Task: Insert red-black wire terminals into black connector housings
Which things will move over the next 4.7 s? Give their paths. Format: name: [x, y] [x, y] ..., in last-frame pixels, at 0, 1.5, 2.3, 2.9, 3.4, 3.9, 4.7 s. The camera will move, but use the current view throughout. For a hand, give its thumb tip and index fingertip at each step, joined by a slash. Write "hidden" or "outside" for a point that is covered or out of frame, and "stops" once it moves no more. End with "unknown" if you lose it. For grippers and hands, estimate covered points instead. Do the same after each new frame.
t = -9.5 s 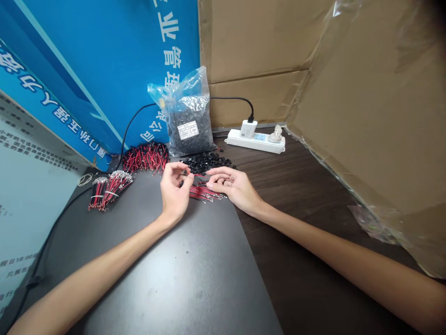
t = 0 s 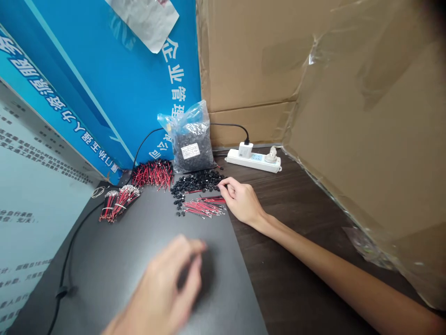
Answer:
small black connector housing: hidden hidden [198, 185] [202, 187] [209, 191] stops
left hand: [198, 267]/[212, 260] [196, 189]/[199, 191] [199, 187]/[200, 188] [202, 187]/[203, 188] [207, 193]/[208, 190] [209, 193]/[205, 190] [210, 195]/[206, 191]
right hand: [222, 186]/[220, 190] [220, 192]/[218, 194] [215, 188]/[217, 192] [213, 190]/[217, 191] [211, 194]/[213, 195] stops

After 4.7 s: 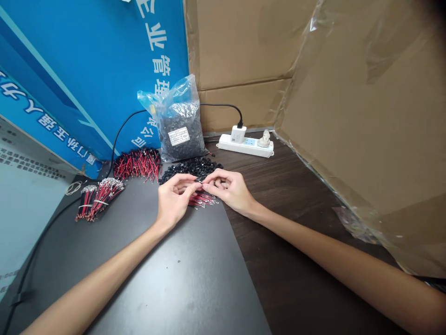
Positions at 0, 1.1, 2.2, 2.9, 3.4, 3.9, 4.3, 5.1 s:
small black connector housing: [199, 181] [200, 185] [177, 172] [176, 175] [175, 174] [180, 174] [197, 181] [192, 175]
red wire with metal terminal: [206, 184] [205, 187] [191, 179] [191, 183] [191, 182] [195, 183] [209, 187] [205, 176]
black wire with metal terminal: hidden hidden hidden hidden [212, 191] [214, 182] [212, 180] [216, 176]
left hand: [202, 184]/[196, 181] [200, 188]/[200, 189] [175, 173]/[181, 170] [174, 175]/[180, 173] [173, 175]/[179, 174] [178, 175]/[184, 174] [197, 185]/[199, 178] [193, 178]/[192, 174]
right hand: [203, 186]/[203, 186] [203, 187]/[204, 190] [208, 186]/[209, 189] [209, 190]/[210, 194] [205, 190]/[209, 196] [203, 183]/[208, 186] [203, 175]/[207, 177] [210, 174]/[214, 173]

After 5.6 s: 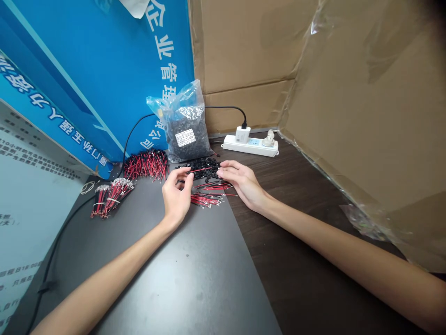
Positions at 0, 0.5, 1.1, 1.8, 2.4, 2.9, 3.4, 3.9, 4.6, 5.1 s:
small black connector housing: [192, 172] [202, 176] [208, 180] stops
red wire with metal terminal: [204, 169] [212, 175] [217, 179] stops
black wire with metal terminal: [222, 174] [218, 180] [217, 182] stops
left hand: [193, 174]/[191, 170] [204, 179]/[201, 175] [208, 182]/[207, 181] [207, 183]/[209, 181] [207, 183]/[208, 180] [207, 183]/[208, 180] [208, 182]/[208, 180] [207, 183]/[209, 180] [211, 184]/[211, 183] [209, 185]/[207, 180]
right hand: [217, 173]/[221, 166] [212, 181]/[212, 168] [211, 182]/[212, 167] [211, 181]/[212, 165] [211, 182]/[213, 163] [211, 181]/[214, 163] [211, 181]/[215, 162] [210, 184]/[215, 162] [210, 184]/[216, 164] [212, 183]/[213, 166]

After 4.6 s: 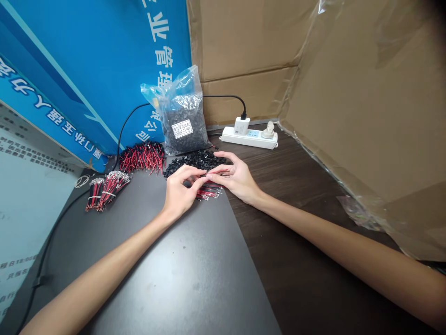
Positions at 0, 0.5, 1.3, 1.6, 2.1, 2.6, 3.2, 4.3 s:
small black connector housing: [206, 175] [205, 173] [206, 178] [206, 180] [205, 180] [205, 175] [198, 170] [191, 166]
red wire with metal terminal: [217, 174] [214, 173] [216, 176] [216, 177] [217, 177] [217, 174] [208, 168] [203, 167]
black wire with metal terminal: [216, 177] [214, 176] [216, 179] [215, 180] [216, 180] [216, 177] [208, 170] [203, 168]
left hand: [208, 176]/[207, 175] [206, 177]/[204, 172] [207, 179]/[207, 177] [206, 180]/[207, 180] [207, 181]/[207, 181] [206, 178]/[207, 176] [198, 171]/[198, 169] [193, 169]/[191, 165]
right hand: [206, 176]/[213, 156] [208, 175]/[210, 158] [207, 178]/[209, 157] [206, 181]/[207, 158] [206, 181]/[205, 161] [206, 177]/[207, 158] [211, 167]/[216, 159] [211, 165]/[213, 171]

